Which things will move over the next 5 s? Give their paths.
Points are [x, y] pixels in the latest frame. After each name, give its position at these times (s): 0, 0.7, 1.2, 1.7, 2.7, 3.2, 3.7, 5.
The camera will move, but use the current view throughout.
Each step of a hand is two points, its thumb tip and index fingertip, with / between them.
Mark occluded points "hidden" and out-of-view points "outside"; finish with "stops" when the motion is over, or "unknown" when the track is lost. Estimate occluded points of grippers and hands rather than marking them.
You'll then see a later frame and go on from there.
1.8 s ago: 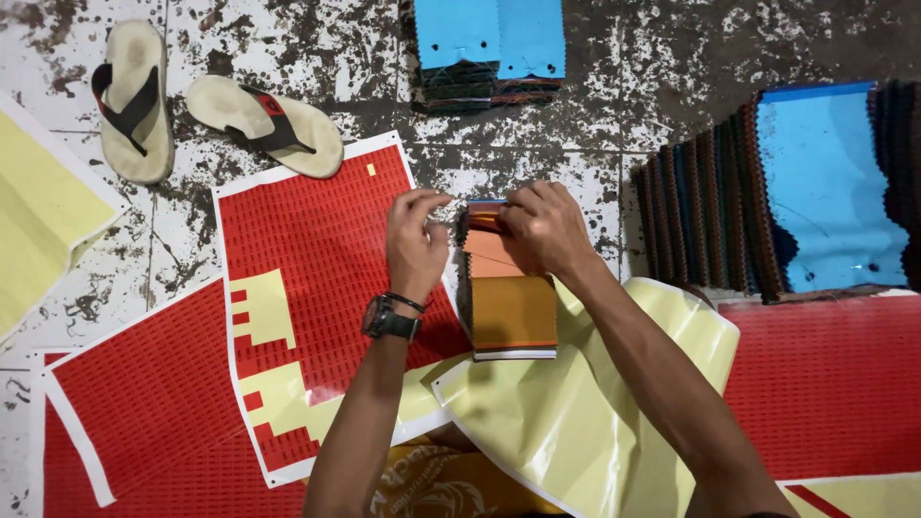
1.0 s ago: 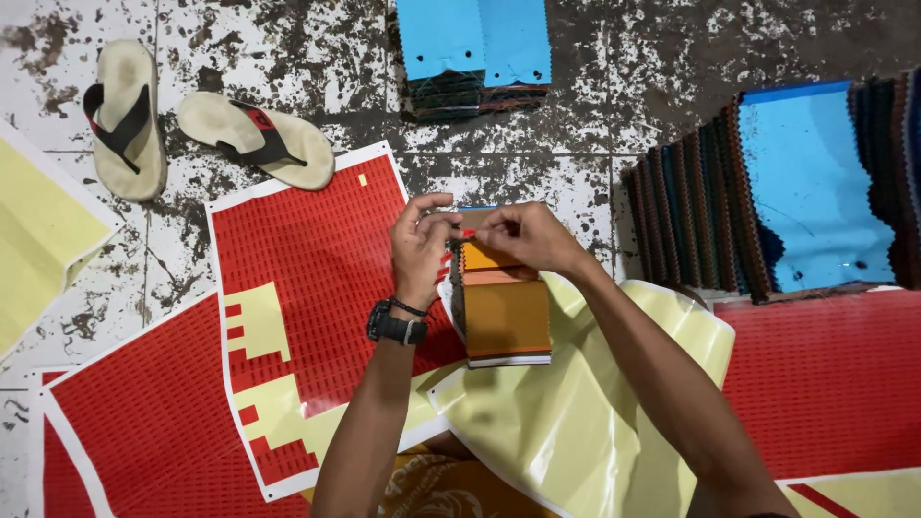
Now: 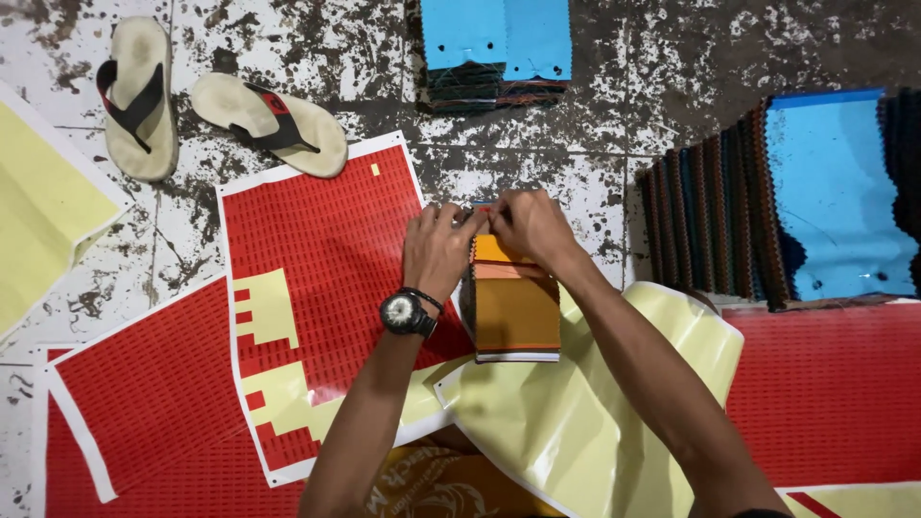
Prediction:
left hand: [463, 231]/[483, 219] [468, 208]/[474, 192] [447, 203]/[454, 191] [465, 230]/[477, 223] [473, 195]/[483, 182] [439, 194]/[441, 183] [465, 232]/[482, 222] [452, 182]/[462, 173]
right hand: [498, 226]/[499, 226] [487, 251]/[482, 238] [497, 227]/[495, 225] [495, 221]/[494, 222] [488, 253]/[480, 246] [497, 231]/[492, 226] [492, 227]/[493, 223] [493, 248]/[489, 245]

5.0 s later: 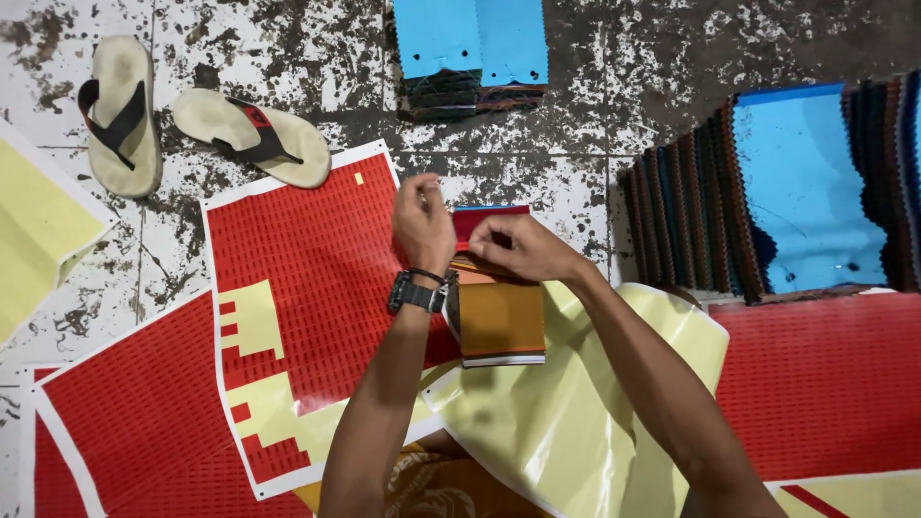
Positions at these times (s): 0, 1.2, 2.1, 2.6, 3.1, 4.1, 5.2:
glossy yellow sticker backing sheet: [577, 406] [577, 406] [577, 406] [577, 406] [577, 406] [613, 425] [611, 429]
left hand: [429, 188]/[439, 179] [437, 241]/[454, 219] [447, 224]/[455, 234] [455, 231]/[463, 232] [463, 245]/[468, 234] [651, 357]/[688, 328] [675, 403]/[687, 376]
right hand: [473, 252]/[470, 249] [493, 217]/[493, 222] [496, 245]/[464, 200] [520, 295]/[500, 283] [496, 362]/[492, 345] [706, 370]/[711, 353] [696, 370]/[704, 371]

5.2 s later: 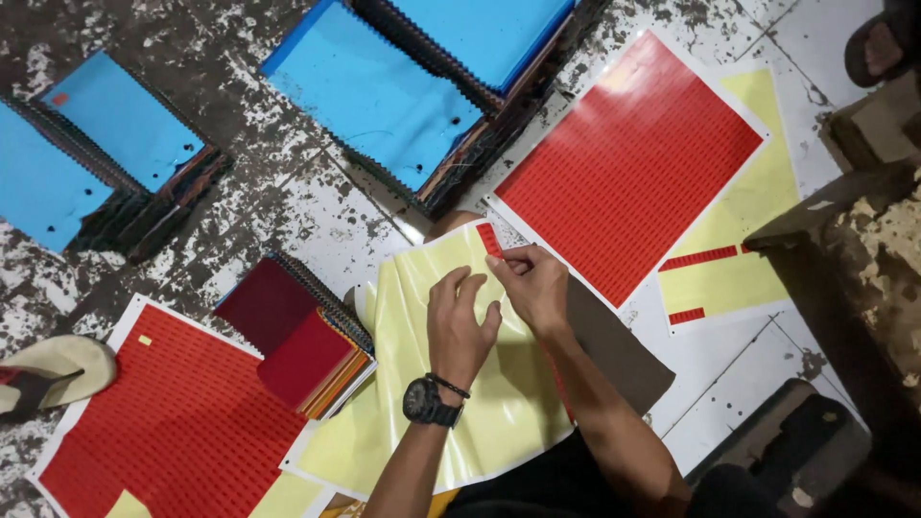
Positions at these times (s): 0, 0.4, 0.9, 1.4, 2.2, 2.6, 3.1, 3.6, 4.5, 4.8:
small red sticker: hidden [495, 269] [474, 257] [456, 239] [437, 239] [428, 237] [426, 239] [426, 242] [412, 249] [416, 251]
small red sticker: hidden hidden hidden hidden [455, 249] [448, 249] [444, 249] [435, 250] [438, 267] [439, 267]
small red sticker: hidden hidden hidden hidden hidden [480, 256] [470, 268] [451, 259] [463, 277] [462, 276]
left hand: [492, 305]/[482, 279] [490, 275]/[479, 260] [474, 269]/[469, 255] [476, 276]/[450, 243] [476, 277]/[433, 243] [470, 276]/[425, 244] [472, 279]/[427, 247] [468, 281]/[426, 250] [464, 281]/[413, 255] [457, 281]/[418, 259]
right hand: [492, 265]/[504, 258] [501, 284]/[500, 263] [487, 257]/[494, 249] [500, 259]/[497, 241] [487, 260]/[488, 246] [495, 277]/[484, 252] [480, 247]/[492, 240] [482, 246]/[488, 241] [483, 245]/[491, 237] [479, 246]/[480, 240]

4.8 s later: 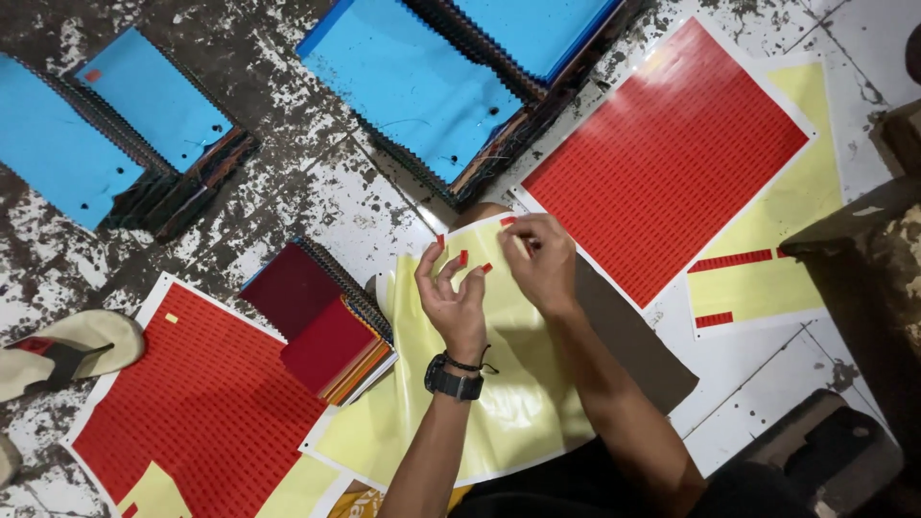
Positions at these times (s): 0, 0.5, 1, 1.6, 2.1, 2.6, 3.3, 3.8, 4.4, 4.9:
fabric swatch book: [317, 319] [317, 319] [317, 319] [317, 319] [317, 319] [317, 319] [337, 313] [337, 312] [324, 323] [324, 323]
small red sticker: hidden [463, 313] [466, 317] [448, 311] [271, 396] hidden hidden hidden hidden hidden
left hand: [480, 273]/[442, 248] [433, 265]/[430, 247] [442, 269]/[437, 251] [420, 267]/[423, 249] [210, 348]/[255, 332] [225, 353]/[214, 335] [260, 325]/[256, 303] [255, 324]/[251, 299] [210, 343]/[199, 314] [228, 337]/[217, 313]
right hand: [504, 237]/[506, 231] [463, 307]/[480, 268] [510, 229]/[513, 222] [457, 333]/[461, 325] [293, 315]/[284, 309] [254, 309]/[251, 307] [275, 289]/[277, 285] [279, 276]/[267, 272] [264, 312]/[261, 306] [278, 290]/[280, 288]

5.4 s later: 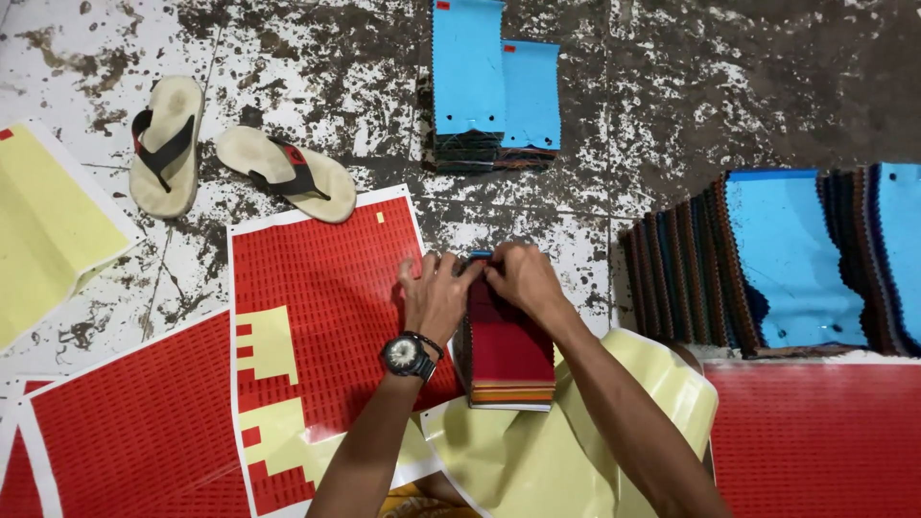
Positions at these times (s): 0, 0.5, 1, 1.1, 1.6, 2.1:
left hand: [457, 281]/[476, 269] [441, 275]/[455, 248] [456, 277]/[475, 251] [457, 275]/[473, 250] [461, 281]/[477, 272] [452, 283]/[467, 267]

